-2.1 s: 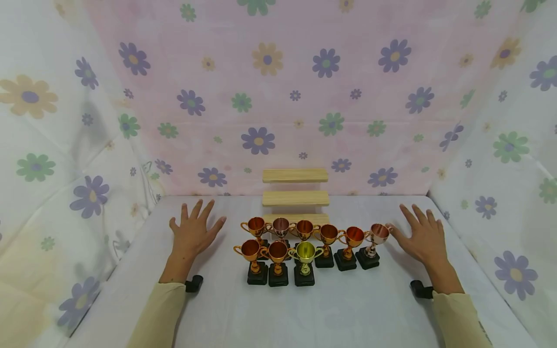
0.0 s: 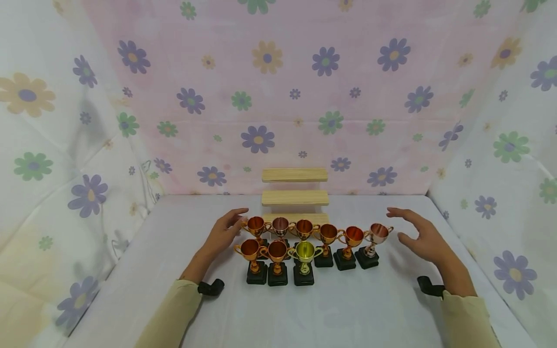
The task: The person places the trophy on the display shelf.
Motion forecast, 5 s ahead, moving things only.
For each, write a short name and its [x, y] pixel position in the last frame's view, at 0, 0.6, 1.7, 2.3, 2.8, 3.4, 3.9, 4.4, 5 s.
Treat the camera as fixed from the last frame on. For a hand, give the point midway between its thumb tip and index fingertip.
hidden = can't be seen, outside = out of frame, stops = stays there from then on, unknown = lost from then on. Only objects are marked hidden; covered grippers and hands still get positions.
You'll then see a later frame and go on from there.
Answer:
small rose-gold trophy with black base: [372, 245] [372, 245] [373, 243] [377, 239] [380, 231] [376, 218] [370, 203] [361, 186] [340, 168]
left hand: [241, 215] [247, 220] [252, 222] stops
right hand: [386, 221] [370, 231] [366, 236] [372, 232] [376, 226] [372, 212] [365, 197] [358, 180] [337, 164]

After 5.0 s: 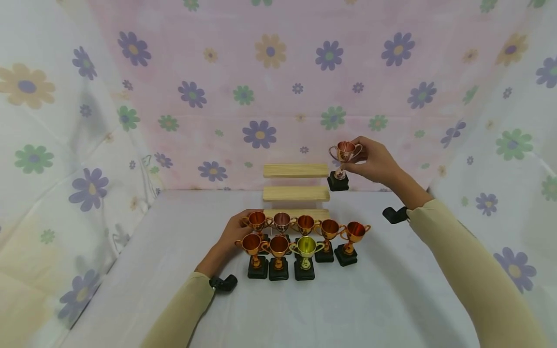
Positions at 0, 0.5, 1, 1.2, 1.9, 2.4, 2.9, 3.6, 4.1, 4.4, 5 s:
small rose-gold trophy with black base: [342, 164] [324, 151] [304, 145] [299, 144] [285, 147] [280, 150] stops
right hand: [339, 160] [320, 146] [301, 140] [295, 139] [280, 140] [275, 143] [277, 144] [292, 147] [301, 158] [314, 172] [337, 206]

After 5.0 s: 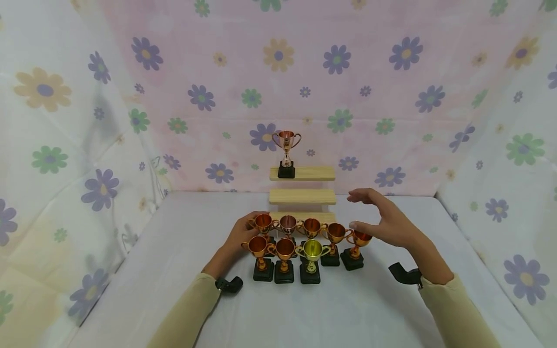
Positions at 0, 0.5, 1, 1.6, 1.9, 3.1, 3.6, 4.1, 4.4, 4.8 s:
small orange trophy with black base: [357, 247] [357, 247] [357, 247] [359, 247] [360, 245] [367, 224] [359, 203] [348, 183] [341, 170] [330, 161]
right hand: [344, 209] [348, 227] [348, 237] [352, 244] [353, 242] [360, 221] [352, 200] [342, 180] [335, 166] [323, 157]

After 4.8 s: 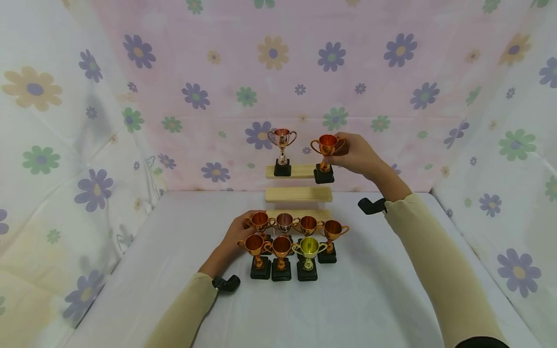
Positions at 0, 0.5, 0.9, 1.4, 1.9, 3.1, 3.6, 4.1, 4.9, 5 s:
small orange trophy with black base: [326, 159] [313, 153] [309, 152] [306, 152] stops
right hand: [319, 155] [307, 150] [304, 147] [301, 147] [300, 147] [323, 156] [333, 172] [338, 198] [323, 233] [323, 235]

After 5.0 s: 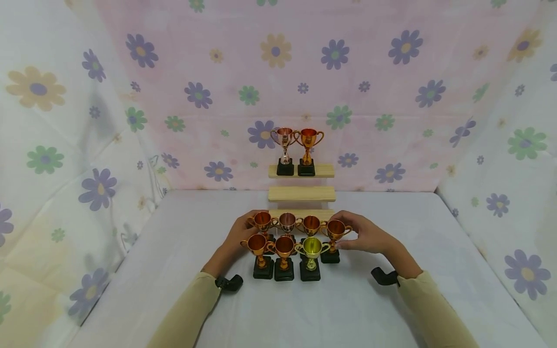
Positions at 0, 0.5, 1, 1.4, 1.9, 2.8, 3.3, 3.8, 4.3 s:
small bronze trophy with black base: [332, 241] [335, 239] [340, 231] [342, 219] [341, 200] [338, 165] [334, 158] [333, 157] [330, 155]
right hand: [326, 235] [327, 232] [333, 224] [336, 212] [335, 191] [334, 156] [329, 149] [327, 149] [324, 149]

